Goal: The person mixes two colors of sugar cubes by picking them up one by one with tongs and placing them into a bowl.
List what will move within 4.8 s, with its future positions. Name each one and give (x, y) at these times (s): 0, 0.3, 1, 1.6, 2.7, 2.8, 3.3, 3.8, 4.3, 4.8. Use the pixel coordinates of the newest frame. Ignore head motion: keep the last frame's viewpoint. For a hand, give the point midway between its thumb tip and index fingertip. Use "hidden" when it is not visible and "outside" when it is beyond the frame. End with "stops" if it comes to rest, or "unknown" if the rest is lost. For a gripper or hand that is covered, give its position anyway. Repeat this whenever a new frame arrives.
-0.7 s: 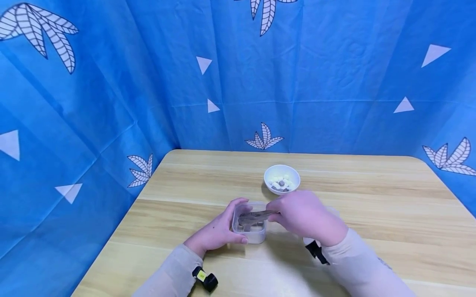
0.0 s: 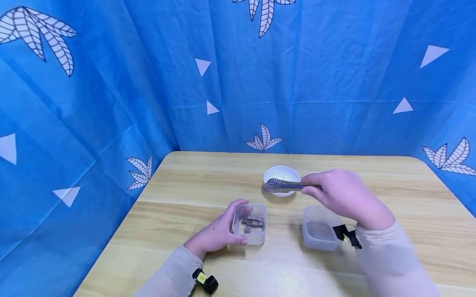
metal tongs: (286, 186) (303, 178) (294, 181) (269, 210) (257, 222) (257, 221) (270, 206) (292, 184) (299, 180) (282, 189)
right hand: (298, 190) (314, 183) (305, 187) (278, 215) (266, 228) (267, 226) (279, 210) (303, 188) (307, 184) (294, 192)

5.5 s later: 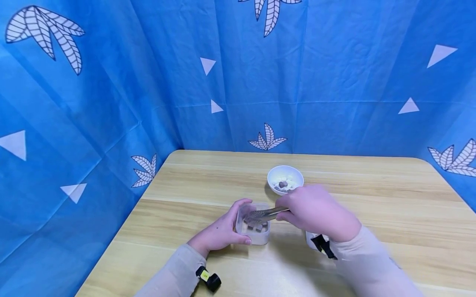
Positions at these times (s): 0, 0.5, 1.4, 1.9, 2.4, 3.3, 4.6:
metal tongs: (267, 214) (262, 218) (279, 198) (291, 185) (301, 179) (282, 191) (260, 217)
right hand: (277, 219) (273, 222) (291, 203) (303, 189) (312, 183) (294, 195) (270, 220)

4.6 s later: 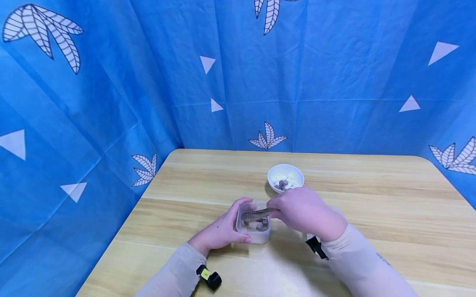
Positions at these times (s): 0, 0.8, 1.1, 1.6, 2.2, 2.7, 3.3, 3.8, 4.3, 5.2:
metal tongs: (260, 214) (262, 214) (263, 210) (271, 198) (298, 176) (301, 174) (292, 181) (269, 211) (258, 221) (267, 208)
brown sugar cube: hidden (246, 226) (246, 226) (246, 226) (246, 226) (246, 226) (246, 226) (246, 226) (247, 221) (249, 212)
right hand: (270, 218) (271, 217) (272, 215) (281, 200) (309, 180) (312, 178) (302, 186) (281, 214) (269, 224) (278, 213)

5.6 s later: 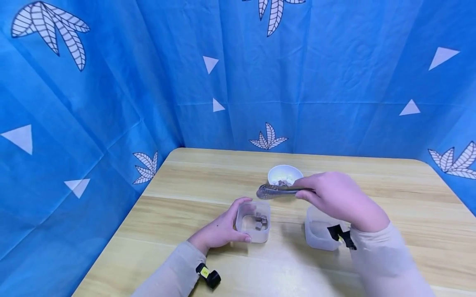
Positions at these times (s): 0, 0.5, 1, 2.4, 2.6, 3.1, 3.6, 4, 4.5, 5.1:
metal tongs: (280, 191) (300, 178) (296, 179) (272, 209) (271, 210) (263, 213) (260, 212) (260, 211) (281, 186) (306, 175)
brown sugar cube: (261, 193) (283, 179) hidden hidden hidden hidden hidden hidden hidden hidden
right hand: (291, 194) (310, 183) (306, 184) (282, 214) (279, 217) (274, 219) (270, 218) (269, 215) (291, 190) (318, 178)

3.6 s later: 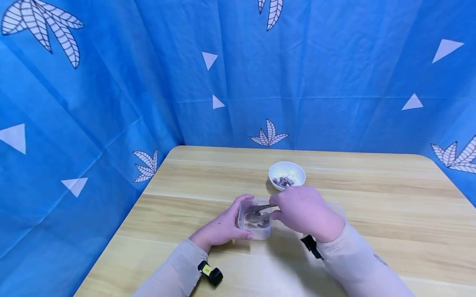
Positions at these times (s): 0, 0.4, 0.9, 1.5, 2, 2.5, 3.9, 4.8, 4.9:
metal tongs: (262, 211) (262, 210) (283, 184) (308, 173) (305, 174) (280, 193) (261, 203) (271, 201) (273, 199)
right hand: (271, 216) (271, 214) (293, 188) (320, 176) (316, 177) (288, 194) (271, 202) (280, 202) (282, 199)

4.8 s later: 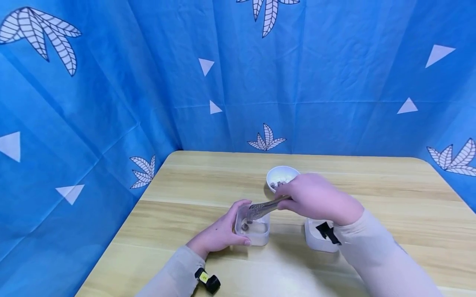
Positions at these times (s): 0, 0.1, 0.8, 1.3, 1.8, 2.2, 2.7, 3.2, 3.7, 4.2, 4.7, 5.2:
metal tongs: (267, 207) (269, 205) (306, 178) (304, 180) (286, 192) (272, 208) (262, 215) (262, 216) (265, 212) (285, 190) (305, 179) (306, 181)
brown sugar cube: (250, 221) (250, 221) (250, 221) (250, 221) (250, 221) (250, 221) (249, 220) (248, 218) (248, 217) (265, 192) (287, 181) hidden
right hand: (276, 208) (278, 205) (318, 180) (315, 183) (299, 194) (279, 211) (269, 219) (268, 219) (272, 216) (295, 192) (316, 182) (316, 183)

